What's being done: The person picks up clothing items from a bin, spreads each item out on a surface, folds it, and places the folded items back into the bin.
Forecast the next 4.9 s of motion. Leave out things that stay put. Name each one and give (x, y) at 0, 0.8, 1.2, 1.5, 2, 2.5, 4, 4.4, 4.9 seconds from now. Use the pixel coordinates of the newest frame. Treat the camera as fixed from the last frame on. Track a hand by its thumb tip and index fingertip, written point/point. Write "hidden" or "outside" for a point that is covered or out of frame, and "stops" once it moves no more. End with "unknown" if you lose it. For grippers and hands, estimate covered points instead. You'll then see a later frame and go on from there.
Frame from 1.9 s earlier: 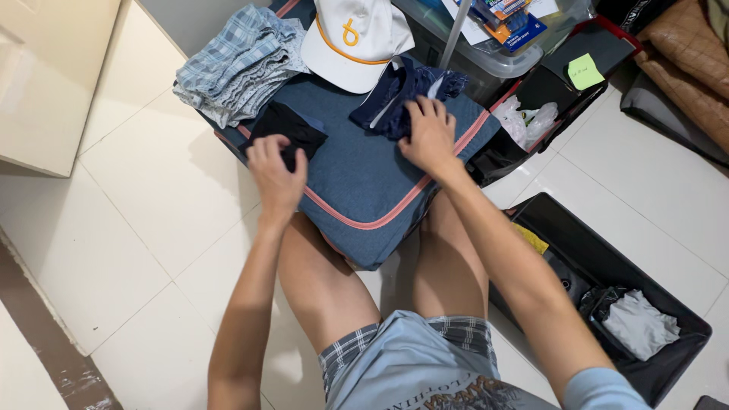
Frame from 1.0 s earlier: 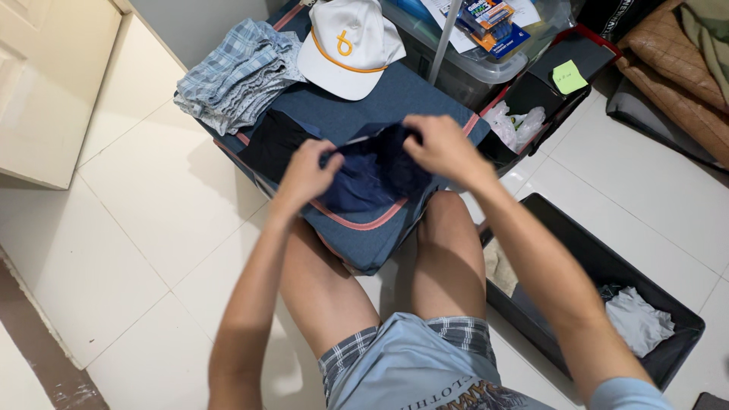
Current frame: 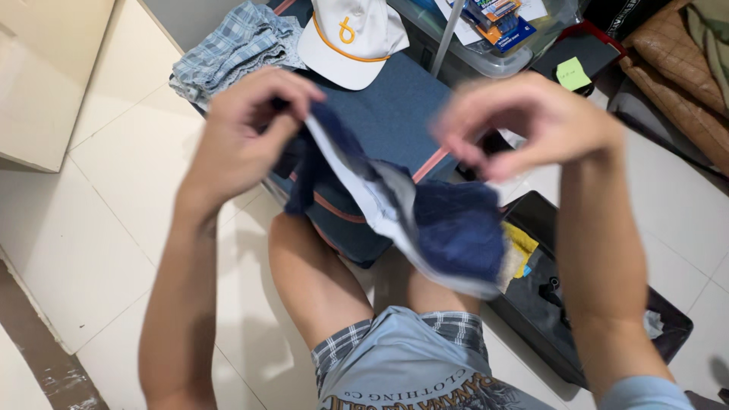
navy patterned boxer briefs: (399, 205) (428, 148) (390, 139) (409, 192) (387, 162) (384, 172) (376, 165) (371, 165) (365, 164)
left hand: (299, 121)/(303, 118) (383, 180)/(377, 164) (298, 135)/(291, 125) (285, 148)/(282, 133) (341, 108)/(335, 94) (422, 155)/(423, 132) (405, 116)/(404, 114) (395, 117)/(385, 101) (336, 174)/(308, 160)
right hand: (491, 181)/(458, 132) (486, 21)/(477, 31) (513, 108)/(513, 82) (543, 121)/(543, 110) (476, 109)/(476, 105) (468, 129)/(485, 117) (400, 209)/(392, 180) (389, 188)/(386, 167) (377, 175)/(386, 130)

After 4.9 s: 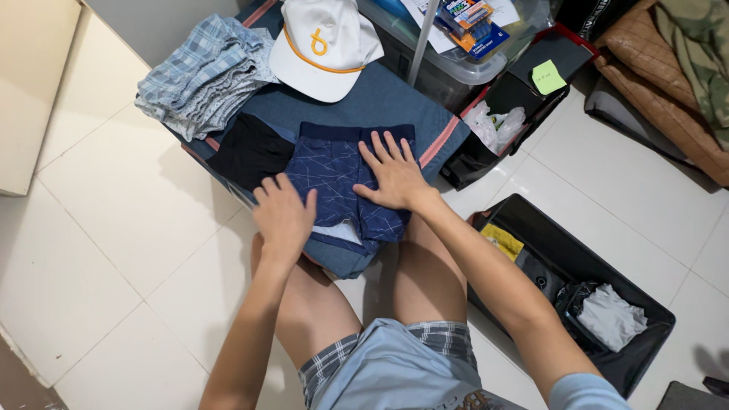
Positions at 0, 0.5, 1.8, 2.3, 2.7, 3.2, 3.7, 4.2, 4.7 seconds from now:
navy patterned boxer briefs: (345, 180) (352, 182) (380, 177) (382, 194) (378, 187) (386, 179) (385, 177) (383, 159) (383, 154)
left hand: (315, 192)/(286, 180) (329, 181)/(318, 173) (397, 218)/(381, 204) (377, 214)/(353, 212) (372, 205)/(364, 217) (358, 200)/(369, 197) (352, 197)/(353, 184) (365, 143)/(357, 147) (364, 133)/(353, 125)
right hand: (358, 190)/(364, 143) (364, 157)/(365, 138) (379, 155)/(378, 117) (364, 179)/(371, 131) (374, 185)/(372, 147) (401, 241)/(395, 191) (407, 186)/(401, 175) (399, 140)/(395, 140) (397, 131)/(395, 123)

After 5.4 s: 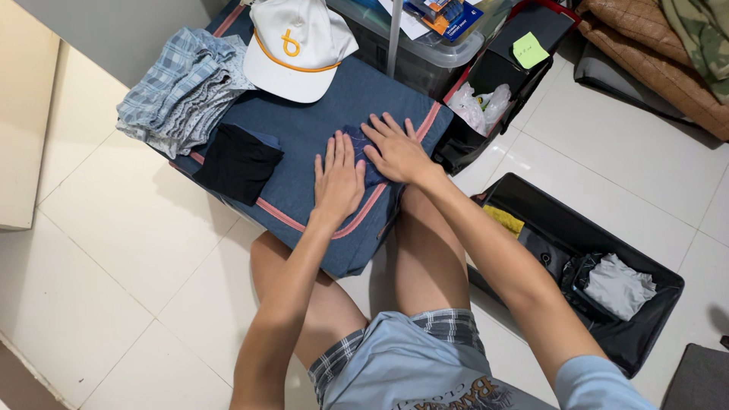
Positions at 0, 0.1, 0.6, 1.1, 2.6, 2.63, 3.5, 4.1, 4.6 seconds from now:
navy patterned boxer briefs: (364, 155) (366, 156) (369, 156) (446, 154) (615, 299) (615, 299) (611, 293) (603, 287) (620, 288)
left hand: (362, 162)/(347, 135) (361, 163)/(340, 136) (359, 145)/(345, 135) (417, 137)/(428, 132) (497, 228)/(493, 222) (497, 228)/(493, 222) (497, 231)/(491, 220) (496, 232)/(492, 219) (494, 224)/(491, 207)
right hand: (369, 149)/(365, 124) (370, 148)/(368, 123) (370, 142)/(381, 104) (486, 160)/(460, 146) (620, 300)/(620, 303) (619, 301)/(621, 306) (584, 287)/(626, 289) (578, 283)/(619, 279) (578, 284)/(624, 276)

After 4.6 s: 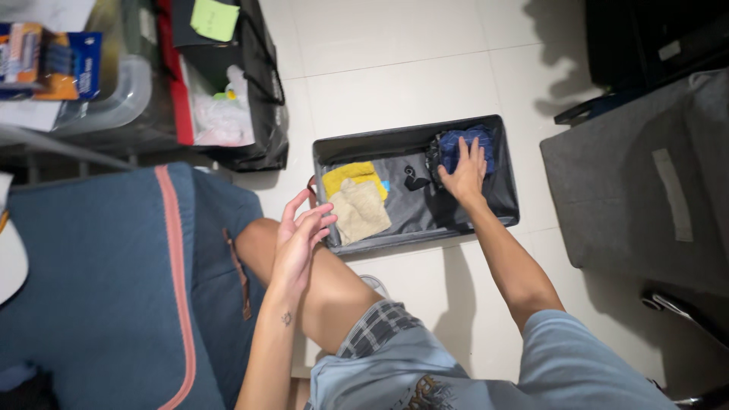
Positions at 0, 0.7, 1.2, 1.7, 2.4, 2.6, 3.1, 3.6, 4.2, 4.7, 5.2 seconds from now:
navy patterned boxer briefs: (465, 150) (471, 165) (471, 165) (471, 165) (471, 165) (471, 165) (471, 165) hidden hidden hidden hidden
black underwear with blue waistband: outside outside outside outside (138, 386) (181, 316) (375, 231) (468, 162) (469, 161) (471, 160) (475, 161)
left hand: (315, 213)/(307, 192) (76, 381)/(5, 378) outside outside (185, 323)/(178, 301) (256, 292)/(236, 262) (353, 242)/(323, 215) (333, 239)/(314, 215) (336, 237)/(317, 210) (346, 232)/(328, 203) (343, 236)/(324, 205)
right hand: (439, 169)/(462, 137) (297, 235)/(285, 205) (162, 363)/(127, 343) outside (204, 296)/(203, 262) (273, 277)/(272, 225) (399, 203)/(374, 204) (479, 146)/(464, 151) (485, 145)/(504, 134) (452, 164)/(474, 141) (426, 185)/(435, 159)

